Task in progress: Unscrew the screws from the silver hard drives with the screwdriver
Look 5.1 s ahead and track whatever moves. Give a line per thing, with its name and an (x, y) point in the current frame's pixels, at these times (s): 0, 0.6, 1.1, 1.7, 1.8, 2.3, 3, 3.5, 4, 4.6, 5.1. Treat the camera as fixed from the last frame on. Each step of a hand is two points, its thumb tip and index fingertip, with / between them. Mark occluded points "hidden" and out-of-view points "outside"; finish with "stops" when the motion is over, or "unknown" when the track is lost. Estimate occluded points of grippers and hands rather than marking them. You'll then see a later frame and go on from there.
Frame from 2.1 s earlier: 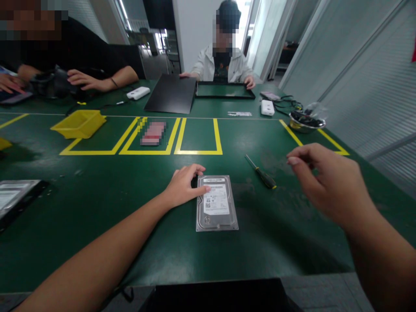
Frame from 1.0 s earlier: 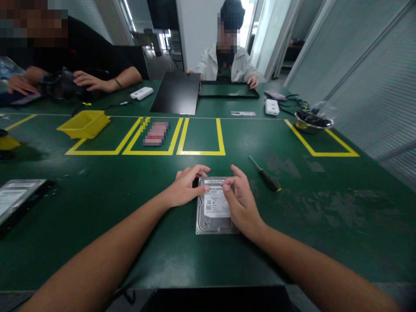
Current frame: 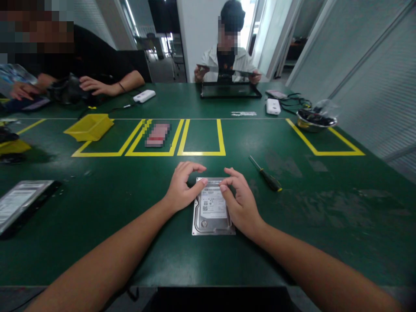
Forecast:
left hand: (205, 179)/(205, 171) (224, 176)/(225, 175) (241, 174)/(239, 173) (232, 179)/(236, 176) (231, 179)/(235, 177) (228, 178)/(233, 176) (219, 167)/(220, 168) (219, 176)/(224, 176) (226, 180)/(229, 180) (230, 175)/(231, 178) (229, 177)/(233, 178)
right hand: (223, 185)/(219, 187) (231, 178)/(228, 180) (236, 174)/(234, 177) (236, 175)/(232, 177) (235, 174)/(232, 177) (234, 177)/(229, 175) (227, 191)/(228, 193) (221, 205)/(224, 209) (219, 210)/(221, 213) (219, 217)/(220, 217) (220, 214)/(220, 216)

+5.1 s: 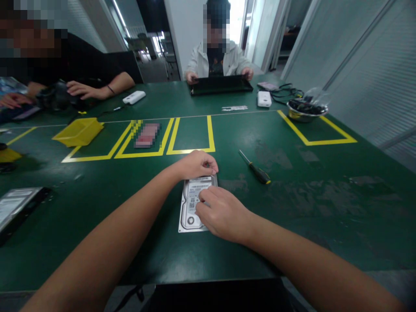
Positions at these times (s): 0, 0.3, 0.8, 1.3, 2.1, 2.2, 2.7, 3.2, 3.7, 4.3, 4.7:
black and yellow screwdriver: (256, 171) (256, 171) (256, 171) (256, 171) (256, 171) (256, 171) (238, 168) (241, 167) (242, 139) (216, 155) (212, 157)
left hand: (212, 172)/(217, 174) (213, 173)/(216, 175) (213, 174)/(216, 175) (215, 176)/(215, 174) (207, 176)/(207, 172) (207, 176)/(207, 174) (205, 177)/(206, 180) (205, 177)/(206, 180) (206, 176)/(205, 180) (207, 177)/(208, 177) (207, 177)/(208, 178)

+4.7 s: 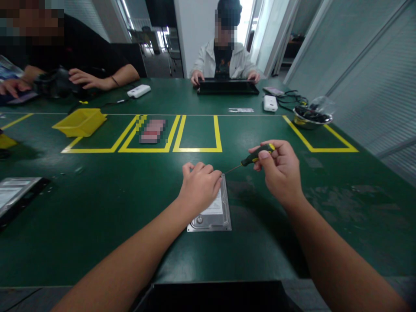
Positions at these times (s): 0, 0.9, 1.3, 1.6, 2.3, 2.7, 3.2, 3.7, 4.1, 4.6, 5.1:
right hand: (260, 150)/(262, 147) (260, 151)/(263, 147) (258, 152)/(261, 147) (258, 152)/(261, 149) (255, 154)/(257, 148) (257, 153)/(259, 147) (256, 154)/(258, 148) (256, 154)/(258, 147) (254, 154)/(256, 148) (250, 158)/(253, 149) (254, 155)/(256, 147)

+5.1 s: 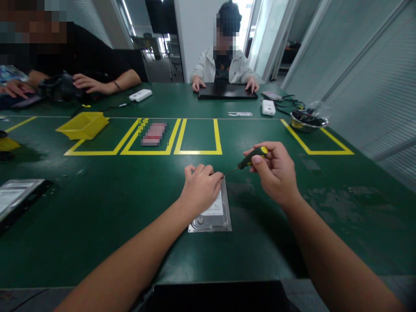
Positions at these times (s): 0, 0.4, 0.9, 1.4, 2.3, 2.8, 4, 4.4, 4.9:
black and yellow screwdriver: (248, 160) (247, 161) (247, 160) (246, 160) (222, 156) (223, 153) (229, 149) stops
right hand: (253, 157)/(255, 150) (251, 158)/(254, 150) (252, 157)/(255, 151) (252, 155)/(254, 149) (220, 155)/(218, 149) (221, 149)/(219, 143) (227, 144)/(231, 139) (225, 148)/(226, 143) (232, 150)/(223, 143)

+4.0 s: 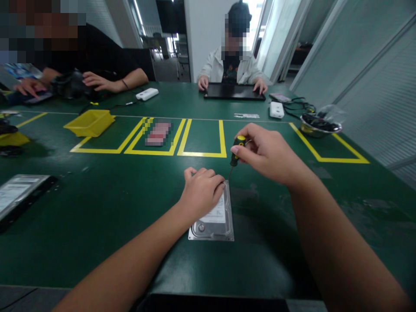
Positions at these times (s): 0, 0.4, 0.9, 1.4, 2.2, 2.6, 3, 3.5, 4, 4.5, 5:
right hand: (234, 149)/(238, 145) (232, 155)/(233, 149) (239, 157)/(230, 149) (239, 153)/(233, 143) (237, 152)/(231, 141) (245, 152)/(233, 145) (238, 155)/(235, 150) (241, 154)/(230, 146) (241, 153)/(233, 151) (237, 152)/(233, 145) (240, 150)/(232, 141)

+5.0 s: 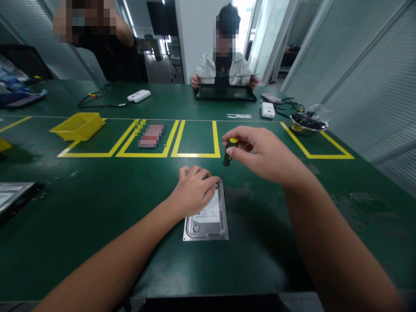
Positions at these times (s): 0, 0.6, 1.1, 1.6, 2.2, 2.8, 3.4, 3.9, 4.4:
left hand: (214, 186)/(221, 181) (215, 185)/(217, 182) (214, 185)/(216, 183) (216, 185)/(215, 183) (221, 195)/(213, 184) stops
right hand: (230, 149)/(223, 141) (226, 151)/(220, 147) (218, 150)/(222, 144) (224, 147)/(212, 138) (229, 149)/(217, 146) (231, 152)/(215, 149) (231, 150)/(219, 149) (235, 154)/(220, 153) (235, 152)/(221, 151)

